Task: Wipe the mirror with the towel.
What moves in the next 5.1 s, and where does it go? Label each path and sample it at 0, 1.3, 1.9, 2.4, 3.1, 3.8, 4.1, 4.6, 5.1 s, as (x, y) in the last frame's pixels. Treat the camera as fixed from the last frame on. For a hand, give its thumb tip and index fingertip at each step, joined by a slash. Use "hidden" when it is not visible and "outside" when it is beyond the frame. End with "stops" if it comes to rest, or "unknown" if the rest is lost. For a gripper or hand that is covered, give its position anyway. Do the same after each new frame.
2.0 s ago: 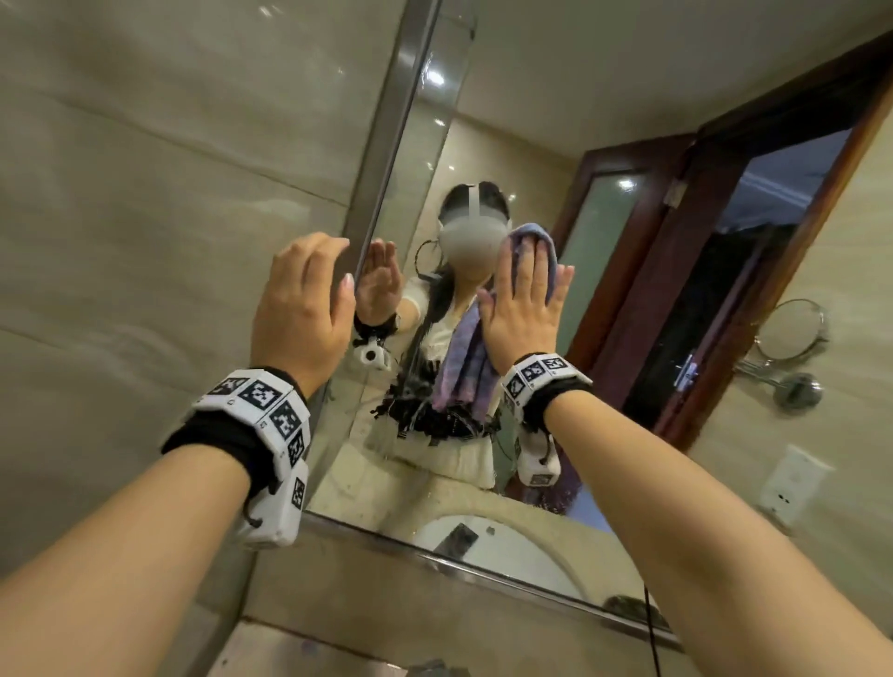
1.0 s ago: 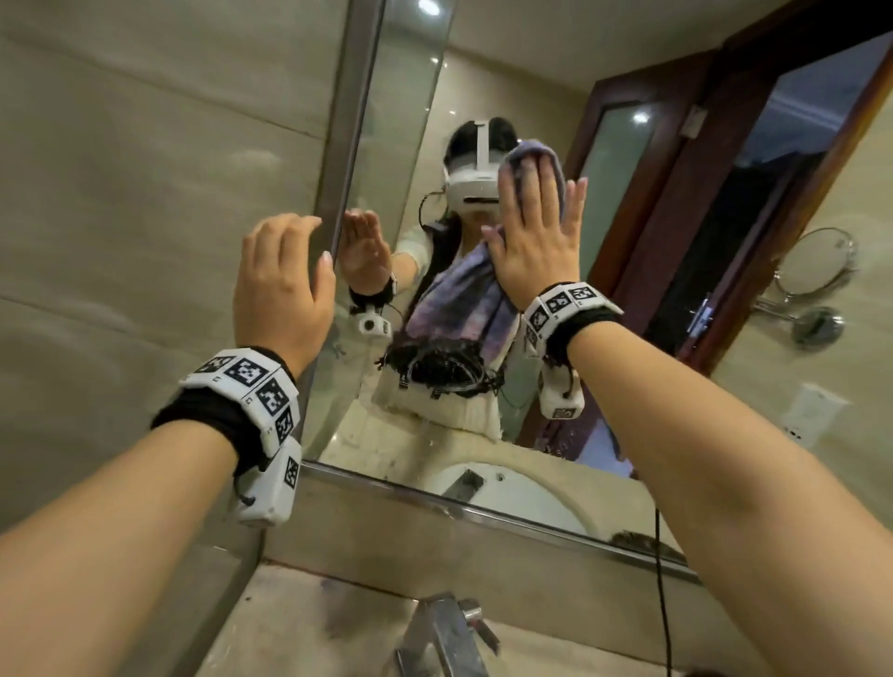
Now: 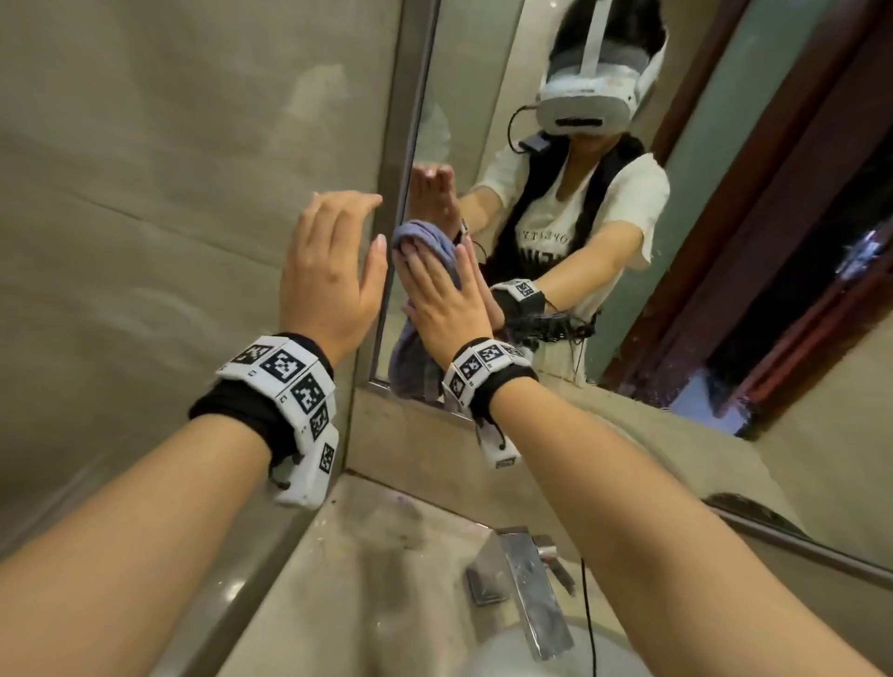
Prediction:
purple-blue striped towel: (423, 304) (542, 360) (399, 400) (516, 433) (743, 511) (519, 417) (441, 402) (585, 455) (868, 559)
left hand: (371, 233)/(369, 197) (405, 295)/(399, 267) (356, 338)/(353, 308) (441, 363)/(440, 332) (599, 417)/(597, 386) (407, 372)/(404, 344) (364, 366)/(360, 338) (445, 400)/(441, 370) (653, 467)/(645, 434)
right hand: (407, 299)/(403, 250) (522, 337)/(542, 303) (398, 423)/(384, 377) (517, 435)/(498, 385) (756, 486)/(821, 520) (461, 423)/(469, 377) (420, 429)/(400, 394) (569, 488)/(545, 454) (808, 556)/(822, 500)

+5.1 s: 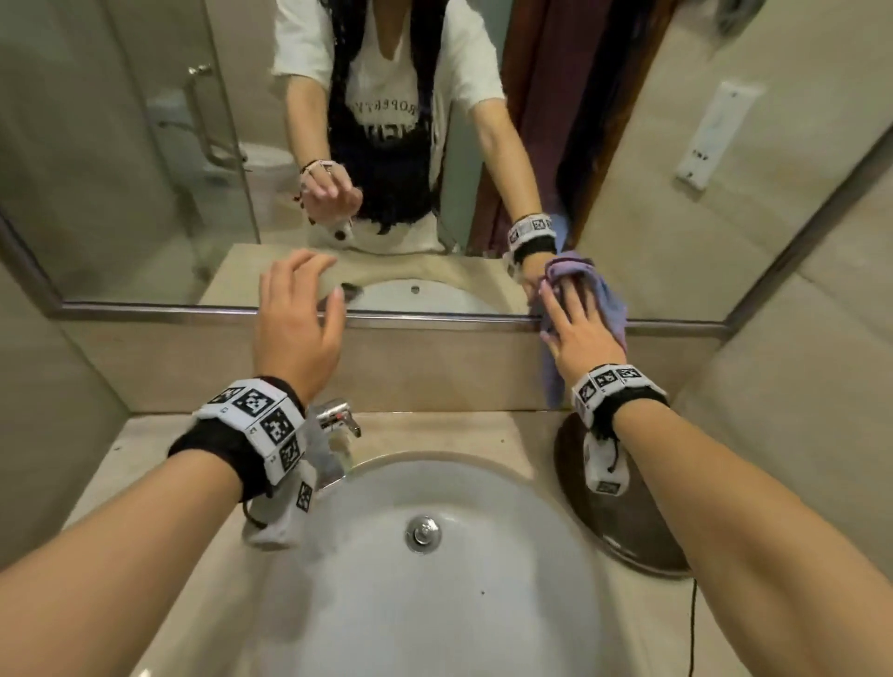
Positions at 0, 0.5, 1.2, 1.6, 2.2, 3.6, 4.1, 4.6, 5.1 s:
purple-blue striped towel: (579, 314) (503, 203) (245, 165) (191, 244) (205, 205) (218, 93) (613, 138) outside outside
left hand: (332, 288)/(325, 259) (373, 260)/(363, 230) (53, 239)/(35, 199) outside outside (9, 124)/outside (338, 149)/(327, 118) (462, 59)/(447, 21) outside
right hand: (543, 329)/(543, 279) (474, 243)/(459, 182) (226, 187)/(182, 115) (133, 200)/(109, 159) (196, 160)/(150, 102) (173, 20)/outside (641, 63)/(724, 36) outside outside

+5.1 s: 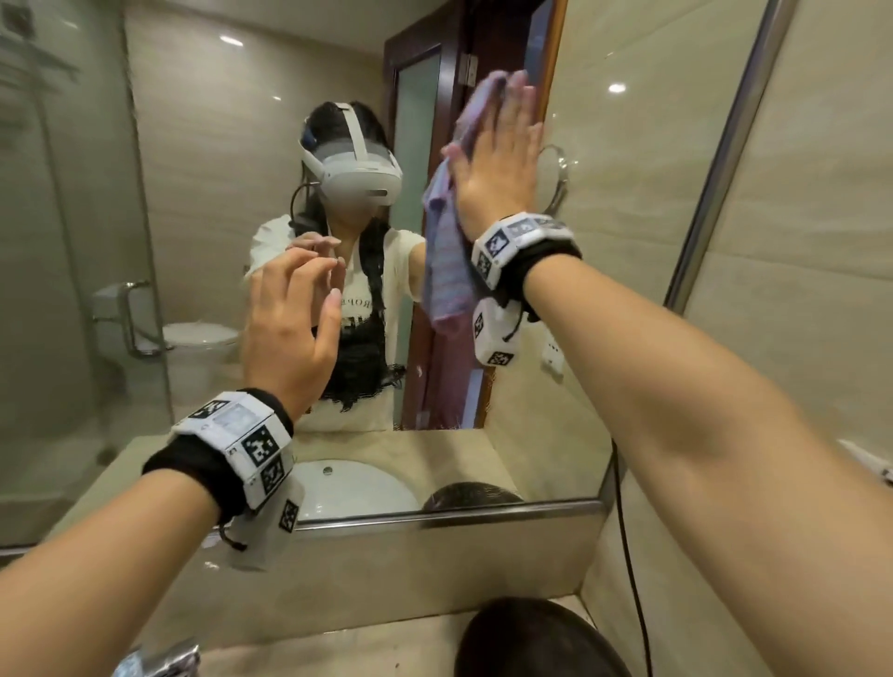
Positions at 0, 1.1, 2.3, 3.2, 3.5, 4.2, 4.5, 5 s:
purple-blue striped towel: (460, 209) (559, 232) (452, 240) (319, 509) (269, 469) (177, 535) (162, 549) outside
left hand: (334, 293)/(325, 263) (343, 262)/(341, 232) (340, 243)/(336, 217) (166, 488)/(163, 461) (60, 469)/(58, 439) outside outside outside
right hand: (452, 150)/(503, 91) (573, 173)/(637, 161) (427, 192)/(441, 123) (282, 522)/(238, 499) (222, 471)/(176, 449) (124, 558)/(65, 528) (121, 558)/(108, 531) outside/(2, 448)

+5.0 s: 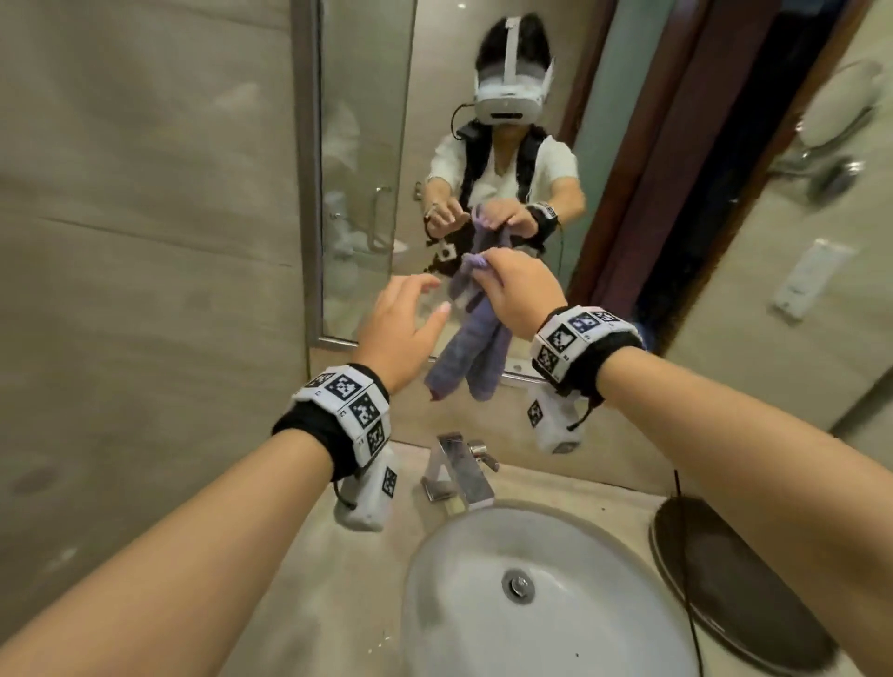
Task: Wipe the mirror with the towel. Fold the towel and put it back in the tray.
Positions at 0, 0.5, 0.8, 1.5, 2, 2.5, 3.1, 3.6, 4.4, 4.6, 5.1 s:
purple-blue striped towel: (472, 332) (718, 442) outside outside outside outside outside outside outside outside outside
left hand: (444, 302)/(438, 283) (703, 417)/(686, 396) outside outside (831, 537)/(868, 551) outside outside outside/(704, 674) outside/(773, 666) outside outside
right hand: (473, 269)/(480, 272) (738, 320)/(737, 321) outside outside outside outside outside outside outside outside outside

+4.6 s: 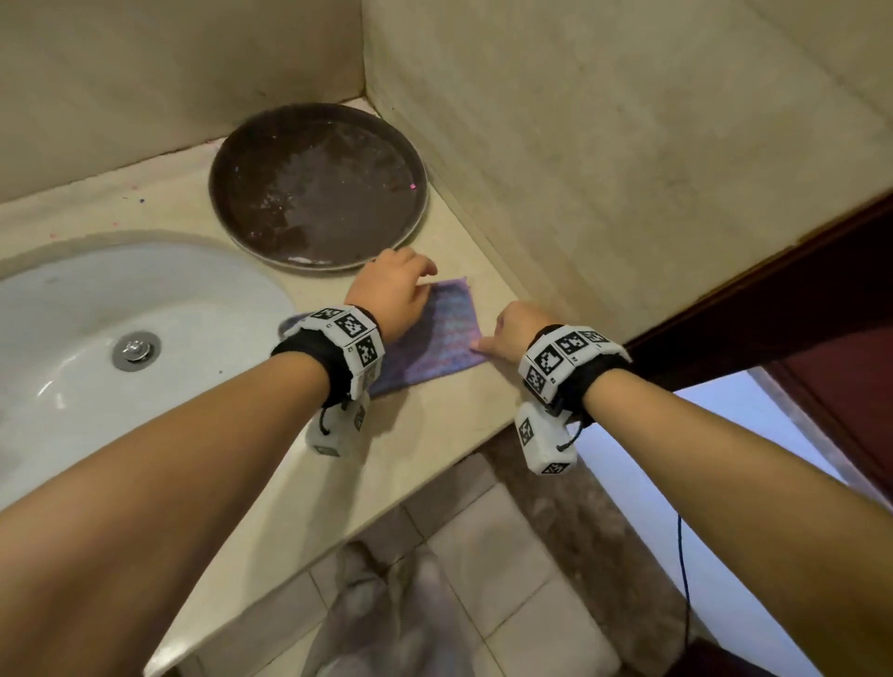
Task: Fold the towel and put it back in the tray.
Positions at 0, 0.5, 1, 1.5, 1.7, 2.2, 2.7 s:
purple-blue striped towel: (416, 336) (427, 354) (337, 352) (325, 346) (327, 355) (323, 336) (259, 30)
left hand: (420, 282)/(428, 266) (457, 298)/(467, 287) (317, 301)/(328, 301) (261, 327)/(279, 329) (266, 320)/(273, 324) (284, 320)/(270, 311) (218, 65)/(221, 48)
right hand: (470, 343)/(501, 344) (487, 351)/(488, 354) (350, 376)/(350, 363) (282, 400)/(293, 394) (334, 307)/(343, 311) (346, 285)/(344, 273) (326, 49)/(300, 32)

